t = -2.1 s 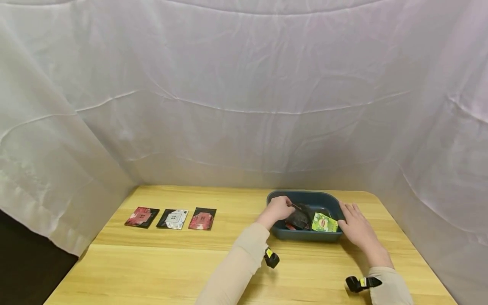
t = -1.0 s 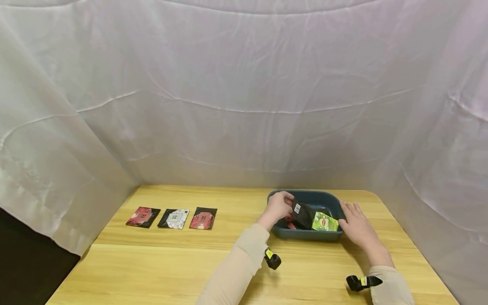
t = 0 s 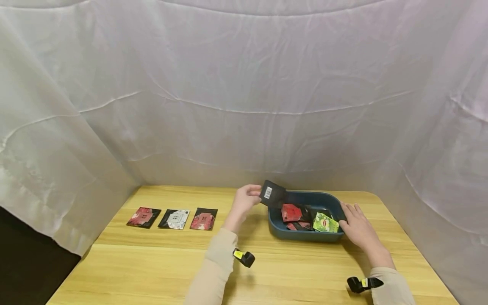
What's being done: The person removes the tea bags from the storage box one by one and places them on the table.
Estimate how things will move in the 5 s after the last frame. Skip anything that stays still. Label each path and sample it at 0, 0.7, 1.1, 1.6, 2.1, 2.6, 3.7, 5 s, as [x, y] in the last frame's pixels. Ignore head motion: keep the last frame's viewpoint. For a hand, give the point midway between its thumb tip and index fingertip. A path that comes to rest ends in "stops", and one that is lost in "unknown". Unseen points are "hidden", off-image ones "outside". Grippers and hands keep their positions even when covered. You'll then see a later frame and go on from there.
pale pink and black tea bag: [272, 195] [227, 195] [223, 199] [230, 211] [232, 220] [233, 221] [229, 220] [229, 220]
left hand: [262, 194] [219, 197] [215, 200] [225, 215] [227, 224] [243, 213] [285, 195] [298, 203]

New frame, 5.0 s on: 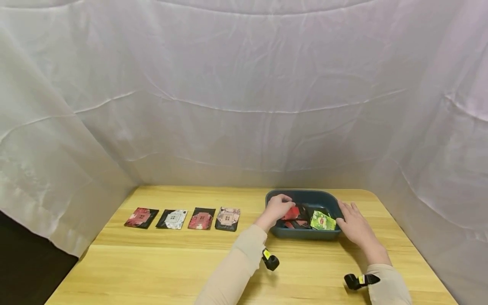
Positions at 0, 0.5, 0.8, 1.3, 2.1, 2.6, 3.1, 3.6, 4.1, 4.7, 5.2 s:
red and black tea bag: [292, 213] [292, 212] [296, 211] [300, 213] [292, 210] [291, 208] [275, 198] [242, 194] [200, 194] [161, 204] [131, 217]
left hand: [295, 202] [294, 200] [295, 199] [299, 201] [288, 204] [285, 204] [269, 194] [237, 191] [195, 192] [155, 203] [124, 217]

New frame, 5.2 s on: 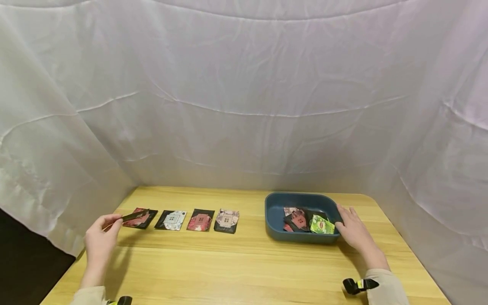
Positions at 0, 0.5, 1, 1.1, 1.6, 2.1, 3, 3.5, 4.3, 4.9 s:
red and black tea bag: [131, 217] [118, 234] [118, 244] [119, 244] [122, 249] stops
left hand: [123, 217] [111, 235] [115, 254] [117, 255] [121, 247] [135, 228] [185, 202] [221, 193] [274, 196] [299, 200]

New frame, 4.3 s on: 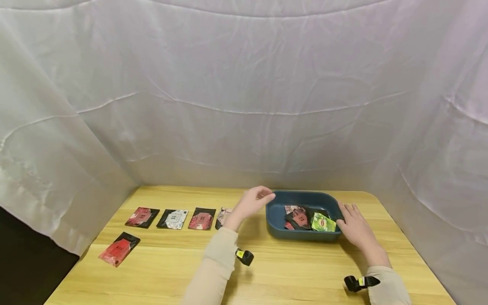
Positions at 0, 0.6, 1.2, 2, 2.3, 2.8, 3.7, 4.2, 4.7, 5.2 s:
lime green Lipton tea bag: [324, 223] [324, 223] [324, 223] [318, 220] [312, 217] [299, 211] [261, 205] [233, 212] [207, 223] [181, 235]
left hand: [275, 194] [300, 198] [319, 211] [316, 215] [310, 209] [295, 201] [254, 197] [227, 202] [199, 212] [173, 224]

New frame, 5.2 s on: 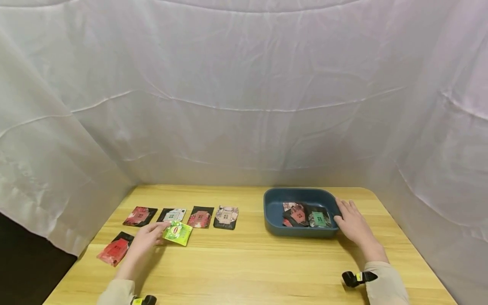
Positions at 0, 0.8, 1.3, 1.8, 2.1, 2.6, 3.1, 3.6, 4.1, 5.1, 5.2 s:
lime green Lipton tea bag: [178, 233] [157, 244] stops
left hand: [170, 223] [149, 238] [148, 230] [158, 216] [169, 208] [193, 195] [223, 186] [254, 183] [286, 190] [312, 208] [314, 210]

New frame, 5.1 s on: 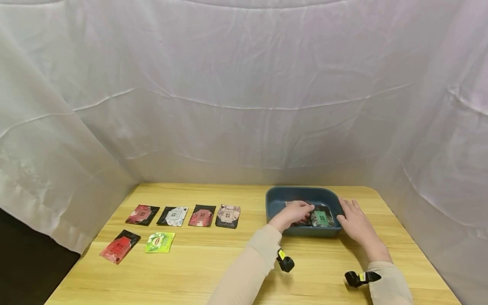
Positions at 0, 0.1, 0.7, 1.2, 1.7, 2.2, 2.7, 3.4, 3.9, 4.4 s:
dark green and black tea bag: [321, 217] [321, 217] [321, 217] [313, 213] [303, 209] [295, 203] [280, 201] [249, 205] [227, 219] [208, 233]
left hand: [315, 207] [316, 210] [316, 210] [309, 206] [300, 201] [288, 195] [271, 193] [240, 200] [220, 215] [200, 230]

